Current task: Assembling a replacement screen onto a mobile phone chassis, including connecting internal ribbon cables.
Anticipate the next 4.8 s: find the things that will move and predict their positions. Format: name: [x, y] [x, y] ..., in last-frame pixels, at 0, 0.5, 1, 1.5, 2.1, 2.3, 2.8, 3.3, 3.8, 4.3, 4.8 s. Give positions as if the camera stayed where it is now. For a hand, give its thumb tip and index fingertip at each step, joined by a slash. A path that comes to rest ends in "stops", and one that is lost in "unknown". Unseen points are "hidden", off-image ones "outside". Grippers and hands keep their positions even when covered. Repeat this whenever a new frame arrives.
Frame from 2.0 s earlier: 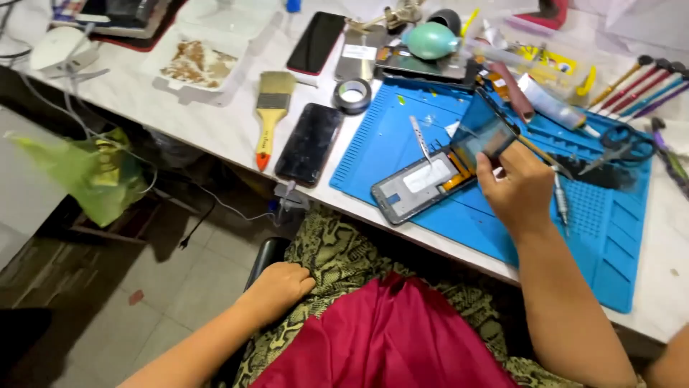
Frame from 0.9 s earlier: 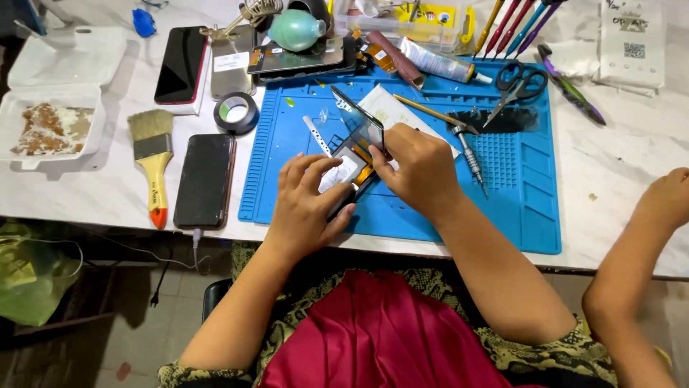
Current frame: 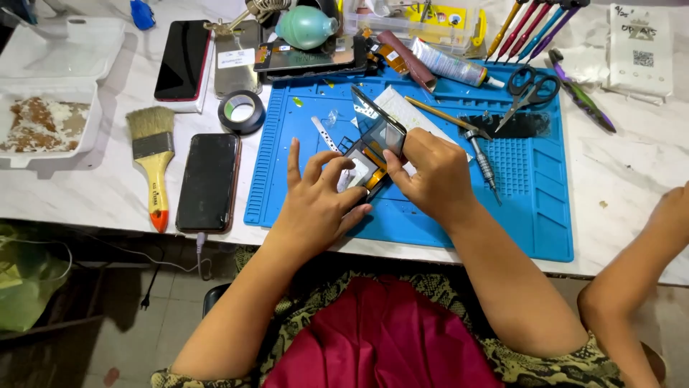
phone screen with orange ribbon cable: [380, 122] [383, 125] [389, 135] [383, 133] [378, 128] [380, 129] [375, 129] [370, 131] [369, 136] [377, 130] [376, 131]
open phone chassis: [357, 175] [350, 175] [351, 177] [353, 175] [352, 175] [353, 173] [350, 172] [355, 179] [355, 184] [341, 191] [341, 191]
silver perforated tweezers: [324, 135] [324, 135] [324, 135] [324, 135] [324, 135] [324, 135] [324, 135] [324, 135] [324, 135] [321, 133] [306, 112]
left hand: [374, 203]/[358, 194] [357, 207]/[353, 191] [363, 208]/[357, 189] [370, 207]/[362, 187] [363, 214]/[361, 191] [368, 214]/[361, 189] [360, 205]/[358, 189] [354, 188]/[348, 166] [344, 167]/[345, 171] [319, 151]/[329, 152] [286, 97]/[280, 117]
right hand: [384, 147]/[405, 167] [389, 149]/[398, 159] [384, 150]/[391, 157] [382, 149]/[389, 157] [384, 150]/[395, 156] [386, 150]/[396, 152] [384, 150]/[400, 161] [378, 150]/[390, 161] [374, 153]/[387, 163] [384, 151]/[398, 167] [386, 154]/[405, 166]

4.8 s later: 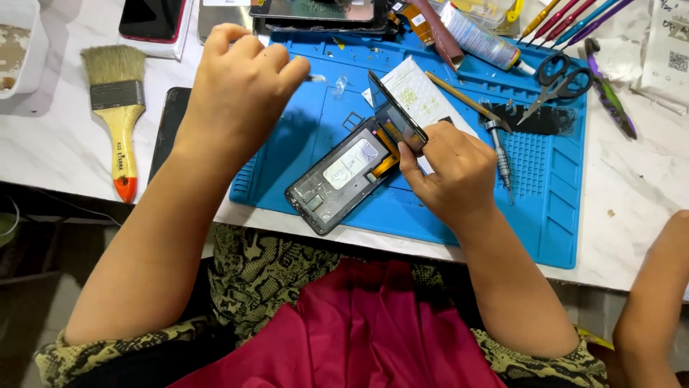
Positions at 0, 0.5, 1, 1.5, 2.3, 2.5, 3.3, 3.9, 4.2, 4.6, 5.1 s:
phone screen with orange ribbon cable: [397, 113] [400, 113] [399, 128] [396, 149] [412, 169] [415, 174] [418, 176] [408, 182] [419, 181] [427, 183] [418, 175]
open phone chassis: [342, 176] [342, 176] [341, 173] [333, 174] [345, 194] [347, 193] [342, 188] [348, 199] [356, 197] stops
silver perforated tweezers: [312, 78] [309, 107] stops
silver precision screwdriver: [501, 158] [501, 158] [501, 158] [501, 158] [501, 158] [501, 158] [501, 158] [501, 158] [501, 158] [498, 163] [388, 10]
left hand: [292, 56]/[283, 81] [273, 155]/[278, 130] [337, 225]/[291, 163] [325, 220]/[284, 181] [313, 237]/[298, 188] [314, 236]/[306, 187] [297, 207]/[293, 193] [316, 240]/[335, 178] [412, 106]/[431, 94] [496, 136]/[513, 132] [417, 20]/outside
right hand: [405, 141]/[426, 158] [402, 142]/[428, 164] [397, 145]/[415, 141] [393, 152]/[407, 161] [395, 195]/[393, 124] [397, 195]/[390, 128] [402, 192]/[396, 127] [417, 218]/[402, 130] [428, 217]/[417, 138] [436, 222]/[428, 142] [426, 218]/[415, 141]

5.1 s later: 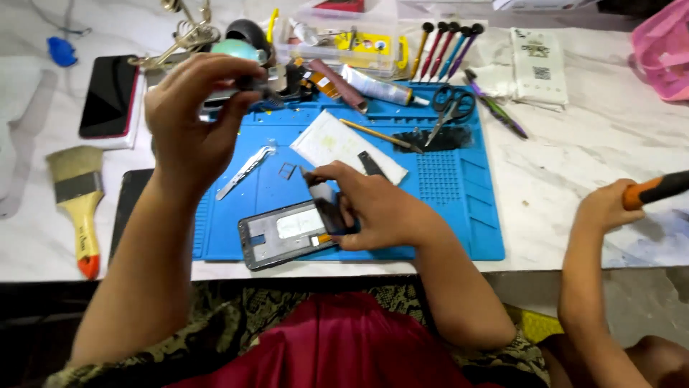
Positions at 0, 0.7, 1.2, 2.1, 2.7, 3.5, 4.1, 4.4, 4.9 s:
silver precision screwdriver: [256, 88] [251, 192] [254, 192] [263, 193] [264, 191] [261, 184] [266, 184] [272, 181] [284, 182]
left hand: [269, 93]/[259, 72] [241, 187]/[233, 176] [244, 185]/[237, 175] [256, 182]/[246, 170] [265, 184]/[246, 161] [264, 192]/[246, 153] [268, 196]/[253, 154] [275, 191]/[247, 153] [286, 192]/[268, 157]
right hand: [343, 237]/[316, 176] [331, 229]/[306, 171] [330, 233]/[304, 173] [330, 229]/[306, 172] [326, 231]/[304, 170] stops

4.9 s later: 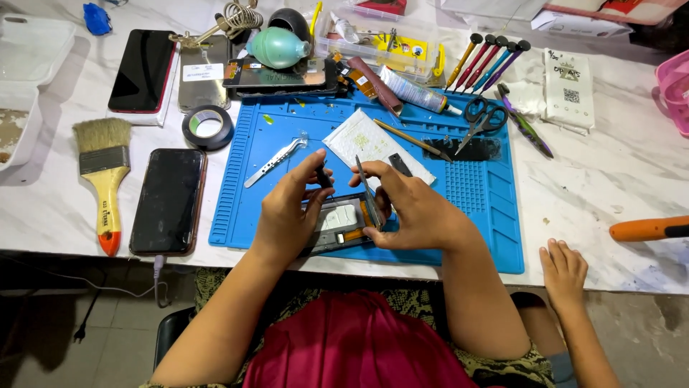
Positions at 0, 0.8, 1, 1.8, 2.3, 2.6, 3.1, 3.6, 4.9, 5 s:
open phone chassis: [334, 224] [334, 224] [334, 224] [334, 224] [334, 224] [334, 224] [334, 224] [304, 227] [311, 228] [311, 227]
silver precision screwdriver: [323, 178] [325, 182] [329, 183] [323, 179] [327, 180] [325, 177] [268, 184] hidden hidden hidden
left hand: [328, 188]/[319, 152] [335, 184]/[334, 158] [337, 187]/[341, 158] [330, 184]/[327, 155] [332, 185]/[334, 152] [334, 182]/[331, 151] [288, 187]/[255, 162] [273, 266]/[273, 195] [279, 270]/[285, 189] [279, 270]/[286, 189]
right hand: [370, 230]/[351, 167] [369, 230]/[354, 169] [369, 230]/[354, 167] [367, 230]/[350, 168] [365, 231]/[351, 169] [367, 230]/[353, 170] [363, 235]/[349, 173] [357, 235]/[346, 176] [354, 238]/[342, 179] [356, 239]/[342, 181]

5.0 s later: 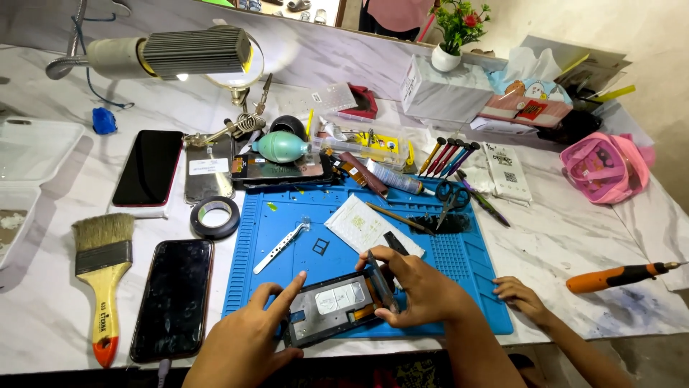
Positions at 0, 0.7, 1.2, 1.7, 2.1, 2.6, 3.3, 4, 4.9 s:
silver precision screwdriver: hidden hidden hidden hidden hidden [280, 286] [271, 297] [259, 278] [257, 278]
left hand: [298, 356]/[302, 272] [295, 347]/[301, 265] [297, 347]/[299, 262] [294, 347]/[298, 267] [296, 346]/[301, 271] [289, 308]/[281, 259] [274, 294]/[277, 276] [266, 289]/[260, 253] [260, 288]/[259, 254]

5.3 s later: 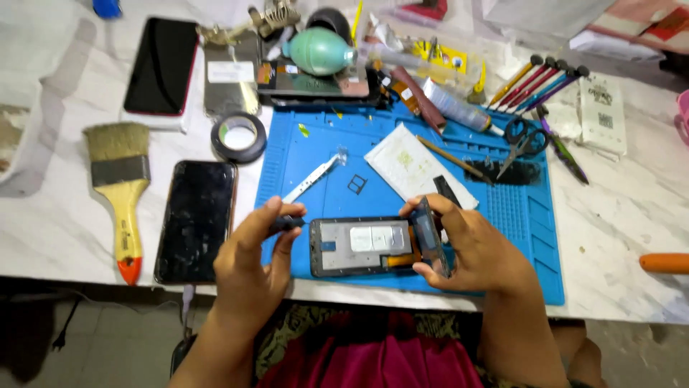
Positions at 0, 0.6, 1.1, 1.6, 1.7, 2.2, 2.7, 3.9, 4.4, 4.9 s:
silver precision screwdriver: [287, 223] [298, 214] [299, 213] [297, 213] [298, 213] [309, 209] [316, 205] [306, 217] [308, 217] [312, 238]
left hand: [294, 228]/[274, 202] [304, 218]/[298, 184] [304, 218]/[298, 184] [304, 219]/[299, 184] [305, 217]/[303, 183] [313, 209]/[323, 184] [316, 212]/[329, 182] [317, 227]/[310, 186] [318, 227]/[314, 188] [315, 250]/[300, 217]

